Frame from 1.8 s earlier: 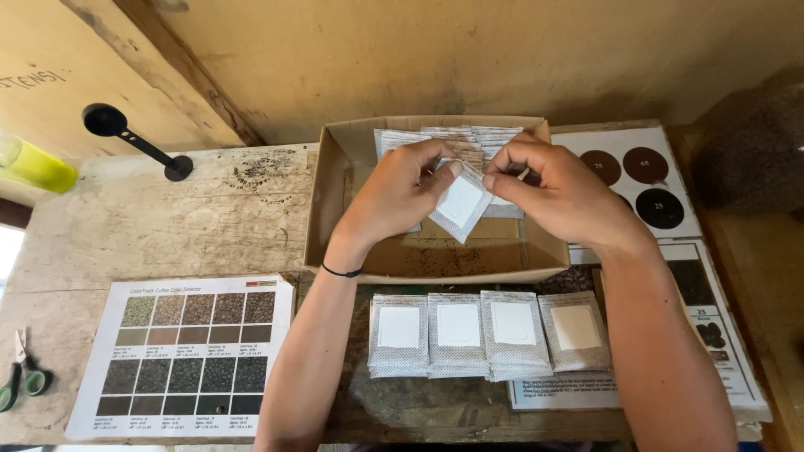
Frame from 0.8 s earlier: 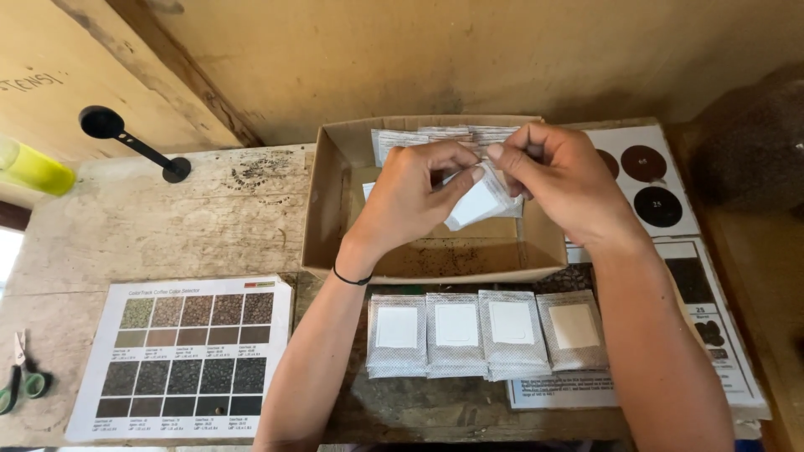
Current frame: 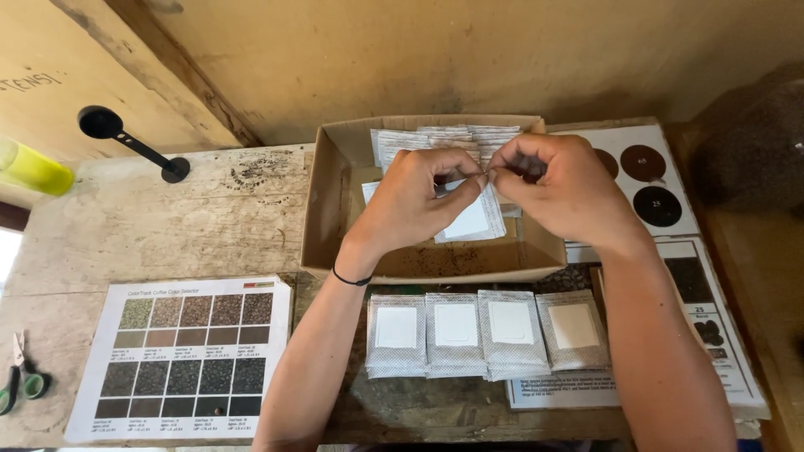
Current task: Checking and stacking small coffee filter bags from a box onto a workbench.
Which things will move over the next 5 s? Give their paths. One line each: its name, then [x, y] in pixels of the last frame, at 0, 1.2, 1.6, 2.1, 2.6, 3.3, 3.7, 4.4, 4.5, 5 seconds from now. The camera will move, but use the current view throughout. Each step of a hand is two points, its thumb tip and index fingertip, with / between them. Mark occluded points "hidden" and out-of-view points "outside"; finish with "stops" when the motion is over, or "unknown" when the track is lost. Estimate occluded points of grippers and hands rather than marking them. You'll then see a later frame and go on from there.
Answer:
white coffee filter bag: [470, 208] [478, 200] [474, 198] [477, 188] [458, 175] [464, 181] [468, 183] [476, 186] [478, 190] [480, 193]
left hand: [481, 179]/[487, 188] [478, 165]/[492, 166] [478, 169]/[486, 171] [466, 161]/[474, 162] [452, 148]/[447, 159] [462, 158]/[457, 169] [465, 159]/[458, 173] [476, 162]/[471, 170] [480, 164]/[472, 175] [486, 171]/[478, 181]
right hand: [496, 175]/[496, 180] [499, 156]/[488, 165] [500, 157]/[492, 165] [519, 146]/[509, 157] [530, 139]/[527, 149] [536, 165]/[529, 158] [585, 132]/[582, 138] [509, 181]/[500, 167] [502, 178]/[500, 181] [502, 176]/[503, 185]

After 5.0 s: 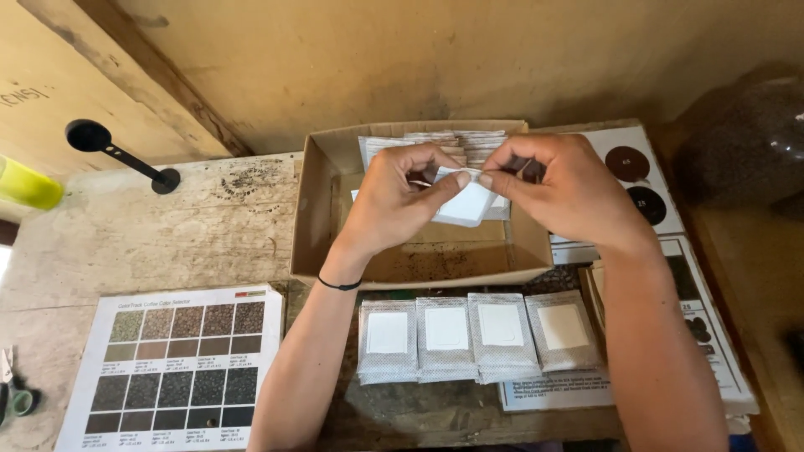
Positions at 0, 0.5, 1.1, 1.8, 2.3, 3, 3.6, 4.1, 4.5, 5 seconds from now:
white coffee filter bag: [464, 196] [458, 188] [470, 178] [464, 172] [475, 163] [456, 170] [445, 172] [445, 175] [447, 169] [450, 164]
left hand: [469, 175]/[461, 184] [451, 165]/[450, 179] [431, 140]/[434, 147] [452, 176]/[445, 179] [464, 187]/[463, 175] [443, 145]/[441, 134] [446, 131]/[444, 121] [458, 145]/[460, 124] [463, 158]/[451, 122] [460, 173]/[438, 125]
right hand: [485, 179]/[487, 188] [512, 149]/[510, 155] [495, 172]/[495, 182] [494, 157]/[501, 126] [489, 160]/[503, 170] [472, 195]/[463, 187] [448, 208]/[437, 195] [445, 209]/[442, 205] [447, 209]/[446, 211] [463, 197]/[467, 206]

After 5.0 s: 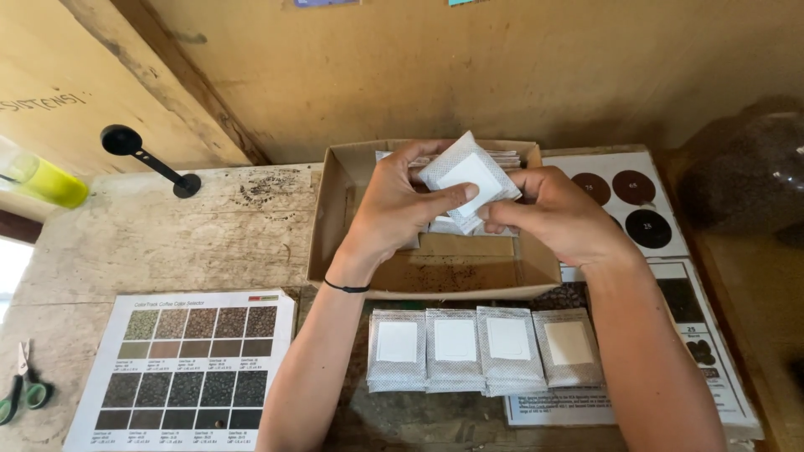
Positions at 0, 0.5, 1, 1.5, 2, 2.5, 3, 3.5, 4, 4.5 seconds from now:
white coffee filter bag: [469, 182] [470, 190] [474, 188] [485, 200] [493, 212] [512, 226] [580, 283] [591, 322] [586, 351] [585, 349]
left hand: [478, 191]/[457, 145] [477, 186]/[466, 184] [471, 194]/[471, 187] [488, 225]/[488, 213] [492, 226]/[497, 220] [522, 237]/[528, 234] [580, 292]/[571, 301] [584, 339]/[567, 323] [552, 354]/[556, 338] [569, 382]/[576, 370]
right hand: [480, 213]/[484, 222] [505, 189]/[510, 202] [504, 174]/[507, 188] [501, 172]/[497, 182] [499, 175]/[498, 188] [565, 172]/[561, 184] [600, 281]/[600, 302] [610, 338]/[616, 317] [607, 358]/[627, 335] [600, 359]/[621, 333]

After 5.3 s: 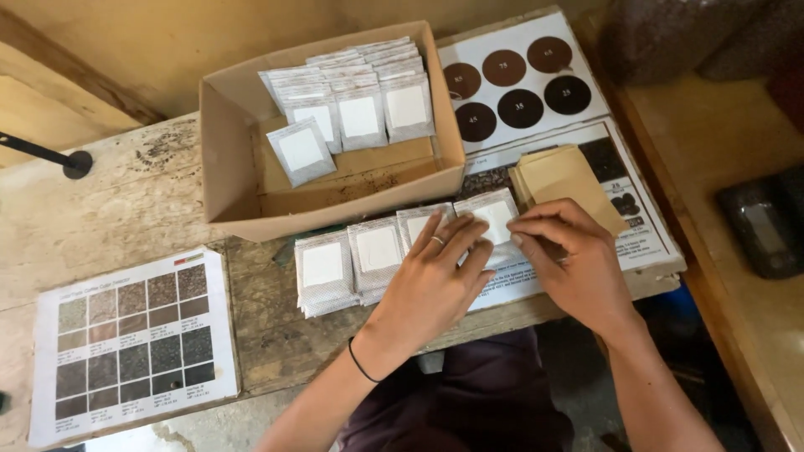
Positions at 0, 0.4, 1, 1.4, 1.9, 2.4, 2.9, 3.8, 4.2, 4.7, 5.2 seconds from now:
right hand: [514, 234]/[506, 227] [539, 247]/[520, 243] [525, 258]/[519, 247] [526, 254]/[520, 248] [520, 260]/[518, 250] [509, 263]/[517, 247] [510, 258]/[516, 245] [515, 258]/[518, 246] [515, 259]/[519, 247] [510, 263]/[515, 245] [516, 256]/[517, 245]

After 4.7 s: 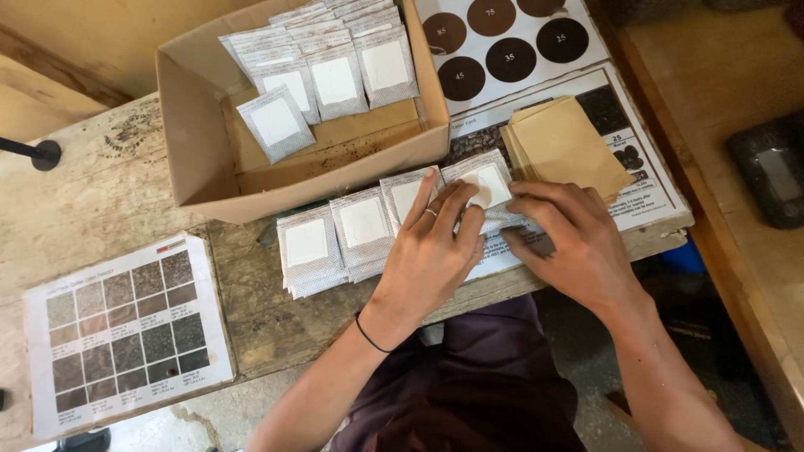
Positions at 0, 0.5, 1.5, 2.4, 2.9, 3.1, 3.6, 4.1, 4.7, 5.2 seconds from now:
white coffee filter bag: [275, 123] [275, 123] [275, 123] [268, 125] [264, 125] [262, 117] [266, 45] [283, 49] [290, 55] [286, 45]
left hand: [470, 225]/[469, 219] [472, 228]/[471, 219] [484, 230]/[478, 221] [268, 103]/[271, 124] [252, 130]/[253, 136] [249, 112]/[249, 115] [234, 71]/[218, 33] [278, 89]/[288, 78] [300, 101]/[309, 99] [297, 91]/[311, 82]
right hand: [502, 229]/[506, 209] [508, 221]/[508, 209] [522, 225]/[502, 201] [346, 140]/[363, 152] [298, 134]/[301, 115] [291, 130]/[305, 97] [316, 55]/[315, 43] [289, 30]/[304, 26] [264, 17]/outside [303, 11]/outside

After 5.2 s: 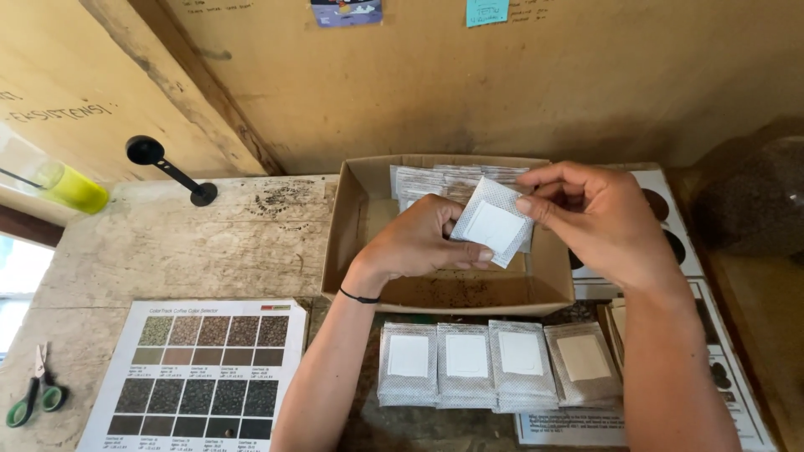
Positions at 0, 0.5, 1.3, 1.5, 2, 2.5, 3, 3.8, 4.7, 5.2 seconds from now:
white coffee filter bag: [494, 222] [487, 226] [490, 237] [492, 237] [500, 231] [497, 243] [497, 226] [501, 225] [495, 219] [504, 235]
left hand: [492, 258]/[496, 249] [481, 262]/[487, 252] [482, 272]/[482, 268] [482, 269]/[485, 259] [487, 252]/[487, 254] [486, 246]/[467, 262] [483, 230]/[474, 242] [478, 219]/[471, 214] [496, 229]/[476, 238] [496, 237]/[479, 243]
right hand: [520, 209]/[514, 187] [522, 209]/[516, 196] [496, 245]/[492, 227] [492, 238]/[514, 251] [489, 221]/[500, 234] [502, 203]/[505, 225] [490, 235]/[493, 186] [515, 226]/[507, 212] [501, 234]/[504, 184] [499, 235]/[501, 223]

